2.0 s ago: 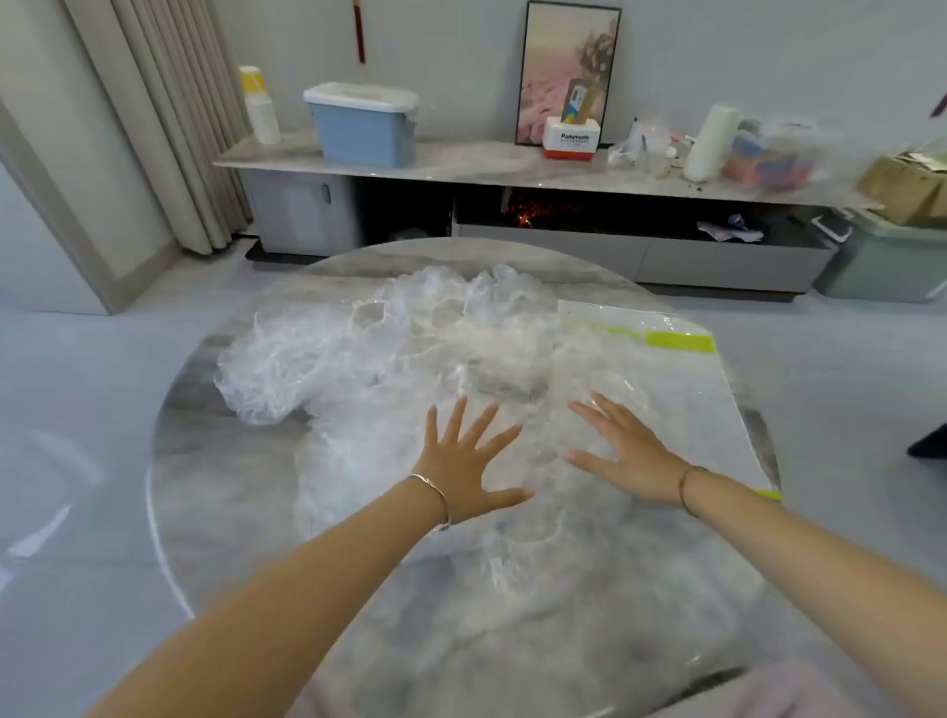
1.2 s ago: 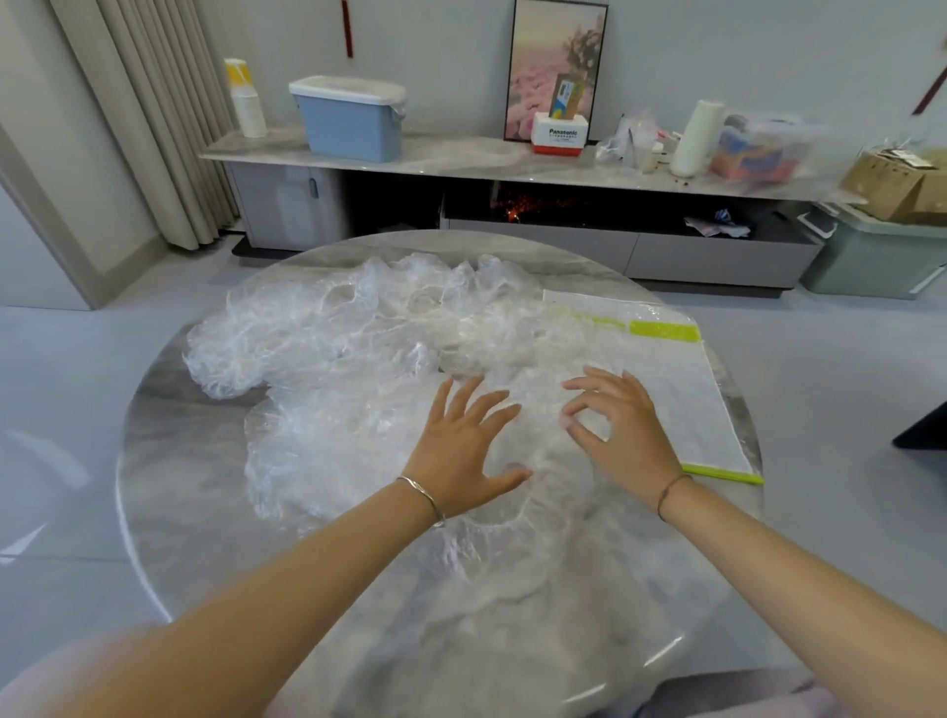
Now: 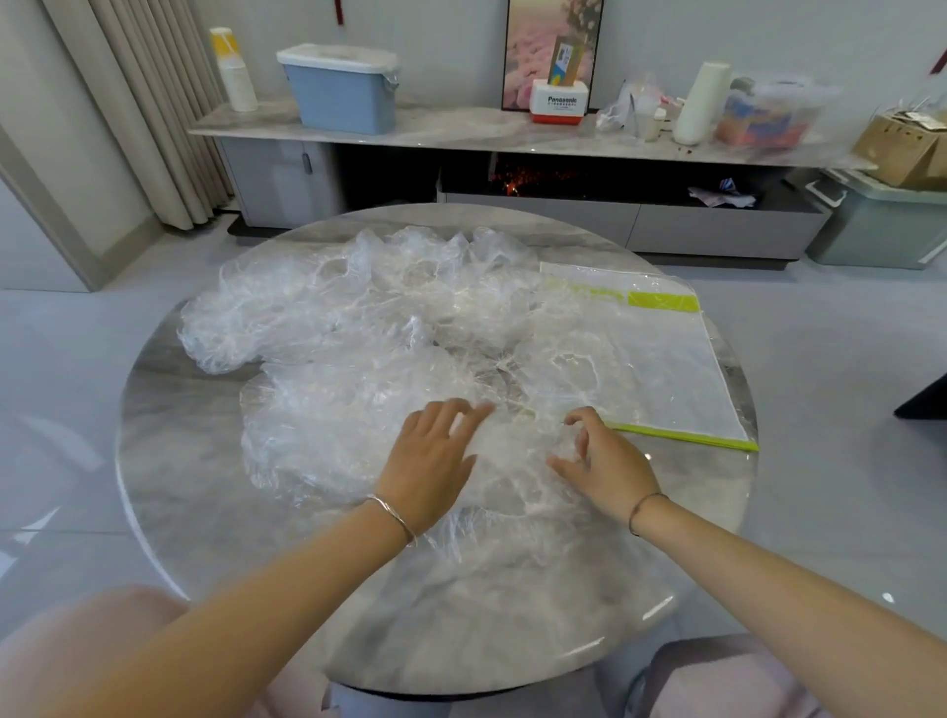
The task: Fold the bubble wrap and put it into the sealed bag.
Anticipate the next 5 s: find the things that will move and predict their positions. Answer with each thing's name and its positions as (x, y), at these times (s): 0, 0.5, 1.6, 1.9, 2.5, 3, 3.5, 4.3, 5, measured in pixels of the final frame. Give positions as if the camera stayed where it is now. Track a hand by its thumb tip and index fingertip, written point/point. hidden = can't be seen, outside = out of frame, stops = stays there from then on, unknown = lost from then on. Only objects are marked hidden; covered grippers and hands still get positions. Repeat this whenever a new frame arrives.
clear plastic wrap piece: (518, 459) (506, 480) (500, 485) (515, 460) (527, 505) (539, 479) (540, 489) (542, 472) (534, 477)
left hand: (474, 461)/(481, 411) (490, 488)/(481, 461) (499, 461)/(498, 463) (543, 491)/(536, 422) (501, 502)/(507, 478) (508, 471)/(495, 459) (539, 493)/(544, 463) (519, 497)/(527, 481) (512, 467)/(507, 432)
right hand: (547, 455)/(562, 426) (528, 501)/(524, 442) (499, 501)/(505, 463) (519, 477)/(509, 457) (542, 525)/(544, 515) (564, 495)/(582, 480) (559, 510)/(547, 455) (568, 483)/(556, 479) (564, 472)/(575, 461)

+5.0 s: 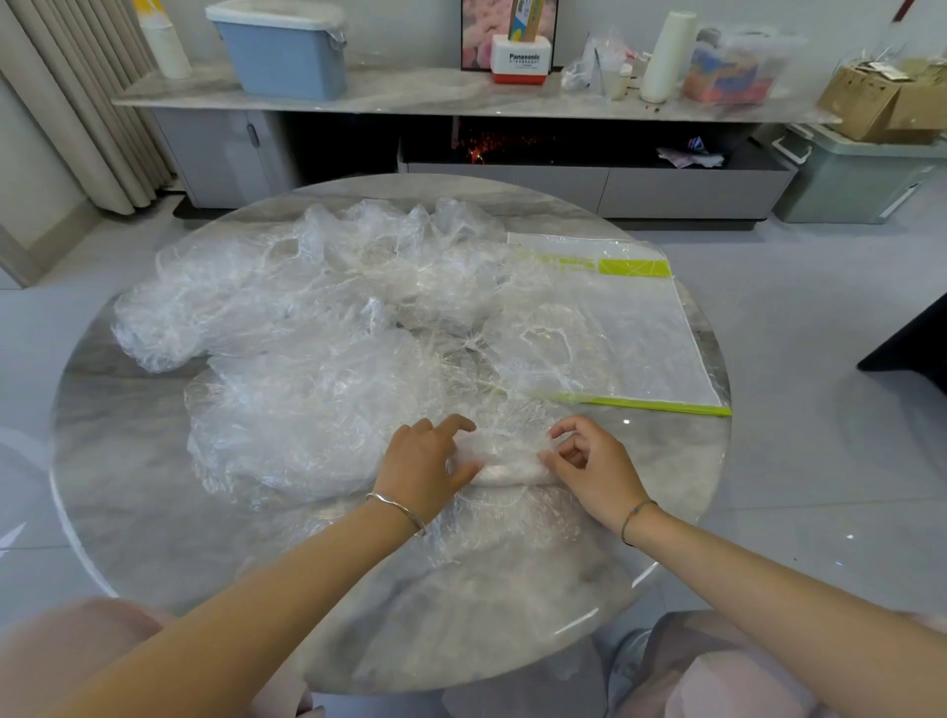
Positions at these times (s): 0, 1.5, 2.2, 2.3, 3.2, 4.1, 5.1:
clear plastic wrap piece: (507, 459) (510, 427) (500, 420) (501, 417) (625, 361) (686, 352) (637, 349)
left hand: (485, 451)/(478, 414) (497, 418)/(488, 423) (465, 376)/(490, 394) (489, 403)/(488, 397) (564, 415)/(548, 354) (572, 375)/(577, 360) (556, 323)/(563, 293)
right hand: (538, 451)/(549, 440) (511, 416)/(520, 421) (537, 380)/(510, 392) (525, 372)/(519, 376) (634, 359)/(639, 358) (695, 354)/(696, 348) (649, 348)/(652, 339)

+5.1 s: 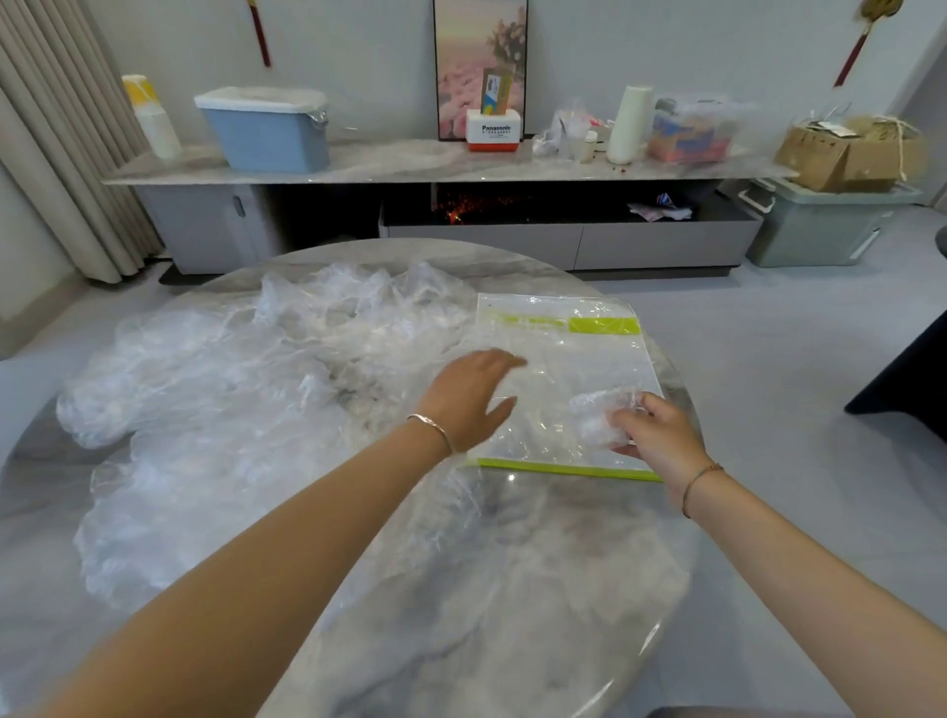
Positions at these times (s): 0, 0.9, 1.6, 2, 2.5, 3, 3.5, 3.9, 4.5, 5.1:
clear plastic wrap piece: (602, 416) (635, 389) (612, 409) (590, 411) hidden hidden hidden (570, 386) stops
clear plastic wrap piece: hidden hidden hidden hidden hidden (480, 443) (481, 427) (465, 514) (461, 516) (453, 530)
clear zip bag with green seal: (565, 382) (565, 365) (599, 371) (603, 375) (588, 370) (577, 380) stops
left hand: (515, 394)/(522, 362) (541, 395)/(528, 398) (575, 367)/(559, 377) (571, 359)/(556, 376) (568, 391)/(568, 395) (471, 472)/(454, 417) (487, 465)/(482, 463) (405, 565)/(446, 546) (428, 540)/(452, 507) (409, 561)/(429, 487)
right hand: (614, 415)/(616, 406) (640, 387)/(654, 374) (638, 429)/(617, 422) (593, 425)/(587, 439) (571, 433)/(567, 445) (527, 440)/(506, 405) (499, 448)/(482, 411) (513, 548)/(497, 531) (500, 500)/(498, 458) (479, 541)/(473, 484)

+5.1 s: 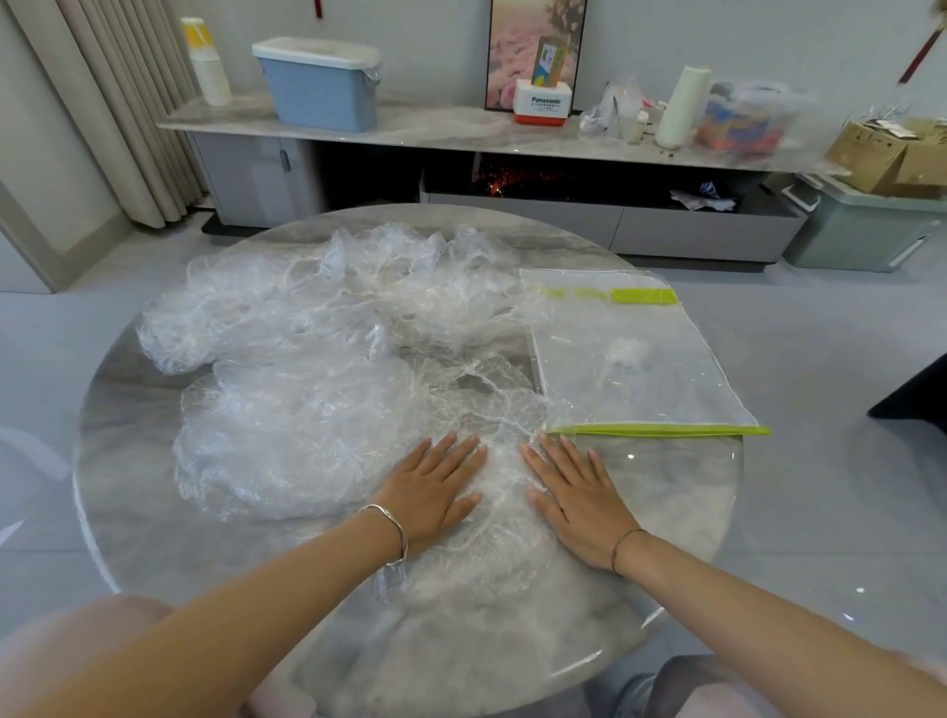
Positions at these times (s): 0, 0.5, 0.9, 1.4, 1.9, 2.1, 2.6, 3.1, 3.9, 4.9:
clear plastic wrap piece: (506, 477) (486, 491) (503, 511) (537, 476) (523, 491) (521, 499) (522, 513) (525, 481) (527, 495) (499, 403)
left hand: (476, 494)/(484, 437) (471, 494)/(470, 483) (502, 555)/(515, 456) (508, 489)/(499, 496) (525, 502)/(525, 477) (520, 533)/(519, 467) (535, 542)/(525, 482) (515, 486)/(505, 496) (512, 509)/(515, 488) (480, 397)/(484, 395)
right hand: (531, 486)/(524, 438) (490, 520)/(484, 471) (530, 497)/(509, 481) (540, 492)/(558, 509) (534, 489)/(569, 512) (536, 494)/(551, 473) (528, 543)/(519, 467) (532, 498)/(541, 495) (527, 502)/(528, 486) (508, 402)/(511, 406)

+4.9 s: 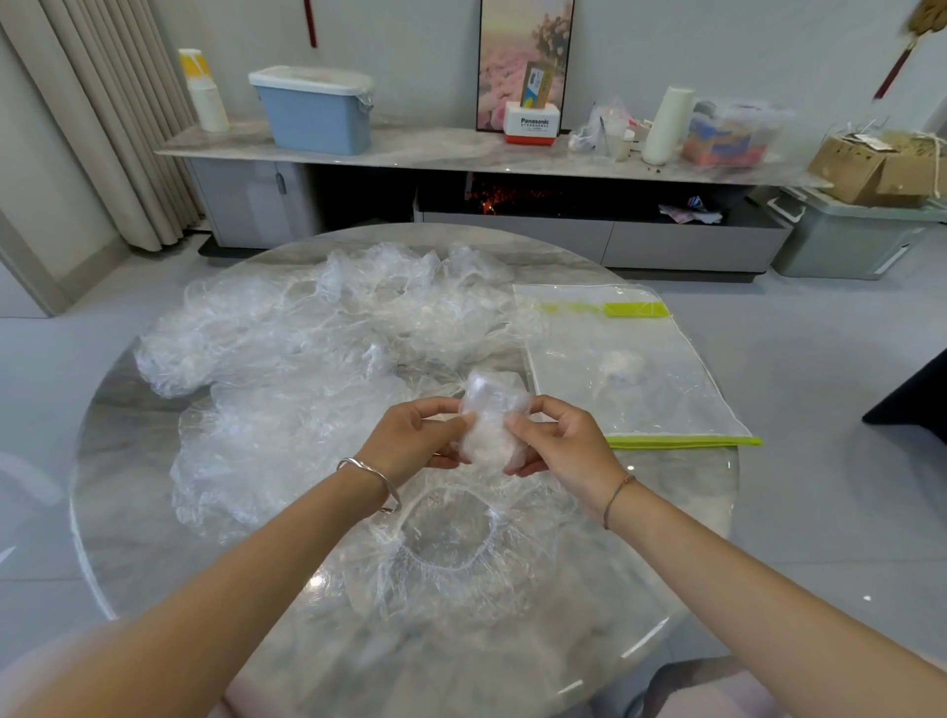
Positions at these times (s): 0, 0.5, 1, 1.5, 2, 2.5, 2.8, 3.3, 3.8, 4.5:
clear plastic wrap piece: (494, 419) (502, 420) (596, 402) (679, 397) (682, 384) (633, 387) (623, 382) (617, 366) stops
clear plastic wrap piece: (491, 411) (491, 411) (491, 411) (491, 411) (491, 411) (491, 411) (491, 411) (491, 411) (545, 417) (565, 448)
left hand: (476, 414)/(480, 412) (467, 387)/(489, 410) (574, 398)/(564, 372) (605, 446)/(592, 413) (592, 379)/(585, 384) (604, 356)/(595, 362) (597, 343)/(588, 349) (572, 380)/(572, 369) (519, 507)/(509, 442) (496, 488)/(518, 447)
right hand: (504, 418)/(507, 422) (530, 384)/(515, 409) (598, 405)/(601, 403) (679, 397)/(686, 398) (680, 383)/(700, 370) (648, 404)/(630, 390) (609, 385)/(613, 380) (597, 425)/(589, 415) (575, 425)/(577, 387) (622, 458)/(630, 430)

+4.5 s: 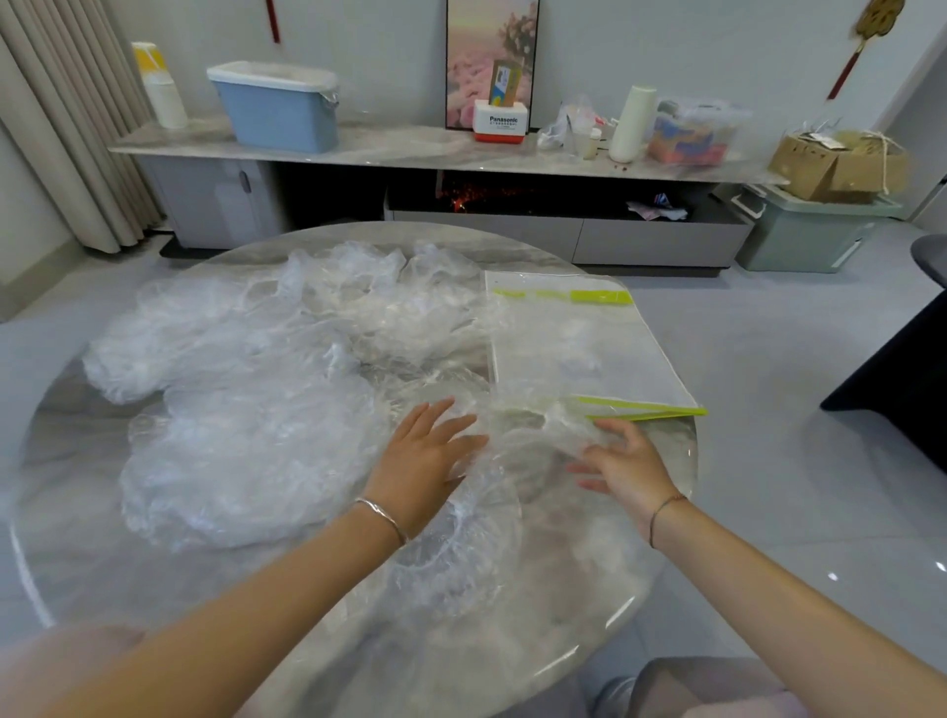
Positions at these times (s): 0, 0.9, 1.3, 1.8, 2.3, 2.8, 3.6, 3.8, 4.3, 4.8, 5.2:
clear plastic wrap piece: (525, 441) (494, 452) (494, 474) (491, 480) (489, 485) (481, 483) (483, 490) (489, 485) (503, 483) (499, 486) (490, 493)
left hand: (460, 483)/(481, 442) (447, 455)/(438, 460) (440, 460)/(430, 458) (470, 496)/(479, 442) (480, 526)/(472, 454) (485, 499)/(476, 465) (465, 501)/(461, 479) (468, 480)/(457, 447) (484, 523)/(501, 486) (477, 499)/(480, 494) (475, 485)/(477, 461)
right hand: (582, 450)/(591, 422) (536, 475)/(526, 477) (546, 486)/(560, 485) (514, 486)/(510, 436) (522, 483)/(512, 440) (497, 475)/(490, 477) (492, 503)/(504, 524) (512, 497)/(519, 519) (522, 497)/(513, 467) (513, 504)/(513, 477) (517, 488)/(525, 486)

